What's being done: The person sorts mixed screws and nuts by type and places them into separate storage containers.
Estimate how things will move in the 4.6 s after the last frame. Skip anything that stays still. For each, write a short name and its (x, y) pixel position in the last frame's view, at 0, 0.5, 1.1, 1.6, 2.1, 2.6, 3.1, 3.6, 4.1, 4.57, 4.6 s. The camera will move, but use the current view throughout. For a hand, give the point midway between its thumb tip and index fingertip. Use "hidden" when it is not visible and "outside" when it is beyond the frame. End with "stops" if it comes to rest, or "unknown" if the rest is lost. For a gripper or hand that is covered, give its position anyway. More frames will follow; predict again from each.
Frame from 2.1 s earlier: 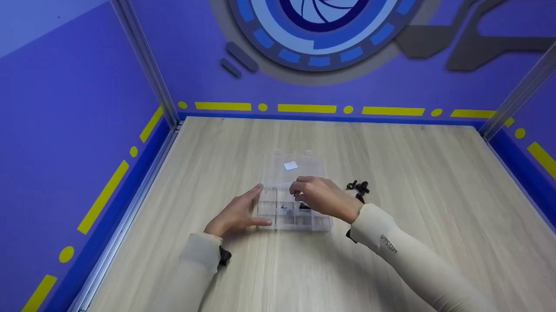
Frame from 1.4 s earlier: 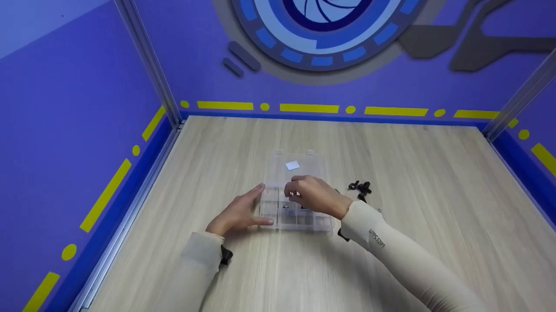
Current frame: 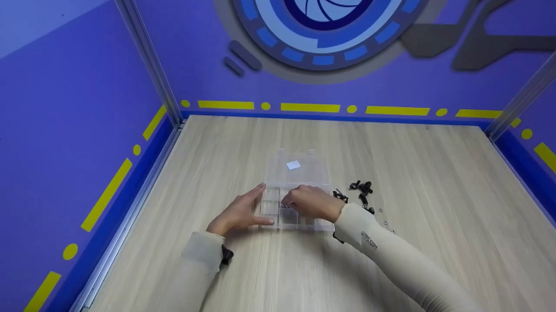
right hand: (290, 208) (289, 210) (289, 210) (320, 192) (352, 196) (363, 207) stops

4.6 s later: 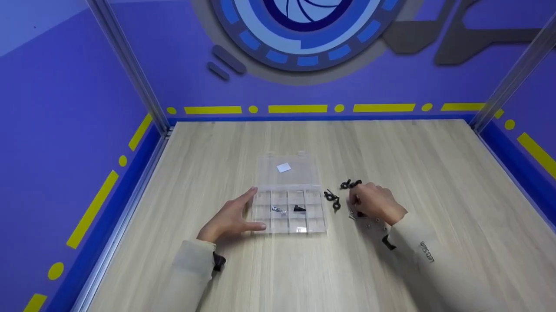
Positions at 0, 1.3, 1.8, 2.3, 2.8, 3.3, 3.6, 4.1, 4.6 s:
silver nut: hidden hidden (312, 196) (300, 197) hidden hidden hidden hidden hidden
right hand: (358, 208) (332, 195) (307, 203) (294, 205) (289, 207) (288, 210) (289, 211) (291, 217) (294, 218)

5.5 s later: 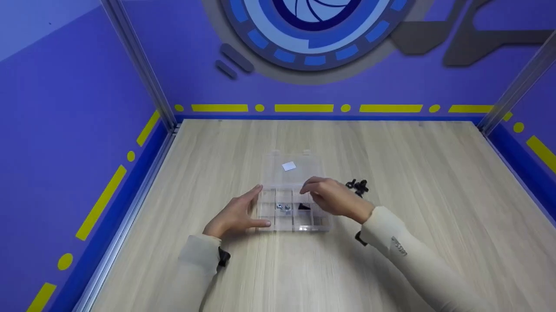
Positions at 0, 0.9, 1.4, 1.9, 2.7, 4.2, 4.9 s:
thin silver screw: hidden (356, 216) (355, 216) (354, 216) (353, 215) (338, 197) (329, 198)
right hand: (310, 196) (357, 208) (355, 219) (356, 219) (356, 217) (341, 200) (333, 202)

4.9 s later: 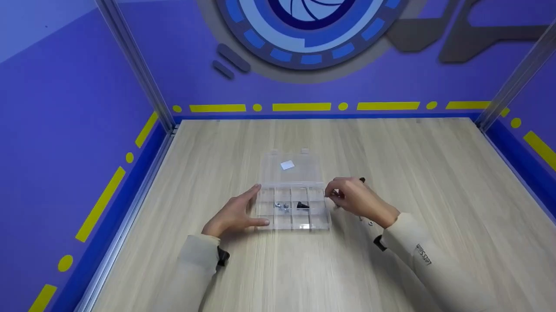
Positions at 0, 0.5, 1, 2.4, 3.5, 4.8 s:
thin silver screw: (328, 196) (321, 204) (319, 209) hidden hidden hidden
right hand: (331, 200) (325, 208) (323, 213) (325, 219) (344, 207) (352, 197)

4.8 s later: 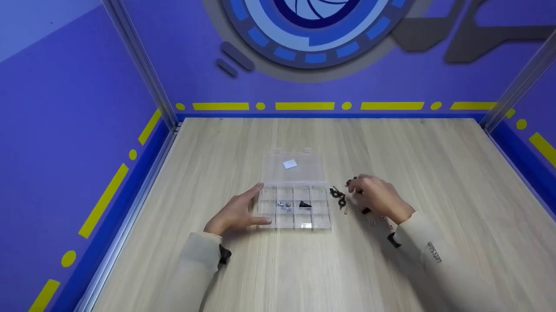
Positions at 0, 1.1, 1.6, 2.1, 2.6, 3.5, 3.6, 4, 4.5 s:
black bolt: (366, 211) (367, 210) (359, 199) (336, 192) (310, 193) (303, 202) stops
right hand: (355, 197) (368, 215) (361, 204) (333, 198) (309, 201) (305, 208) stops

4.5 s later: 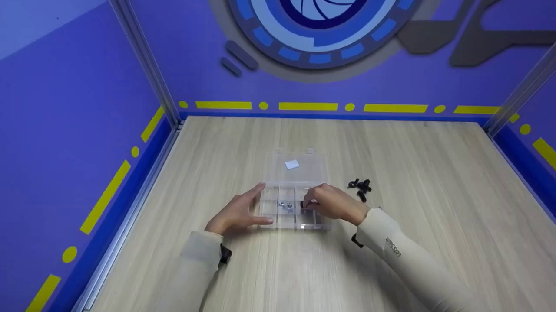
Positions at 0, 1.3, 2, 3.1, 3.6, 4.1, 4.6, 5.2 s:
black bolt: (362, 197) (362, 197) (362, 196) (351, 187) (328, 190) (308, 195) (304, 199) (301, 202)
right hand: (308, 210) (355, 191) (360, 196) (349, 191) (329, 191) (309, 197) (305, 203) (303, 205)

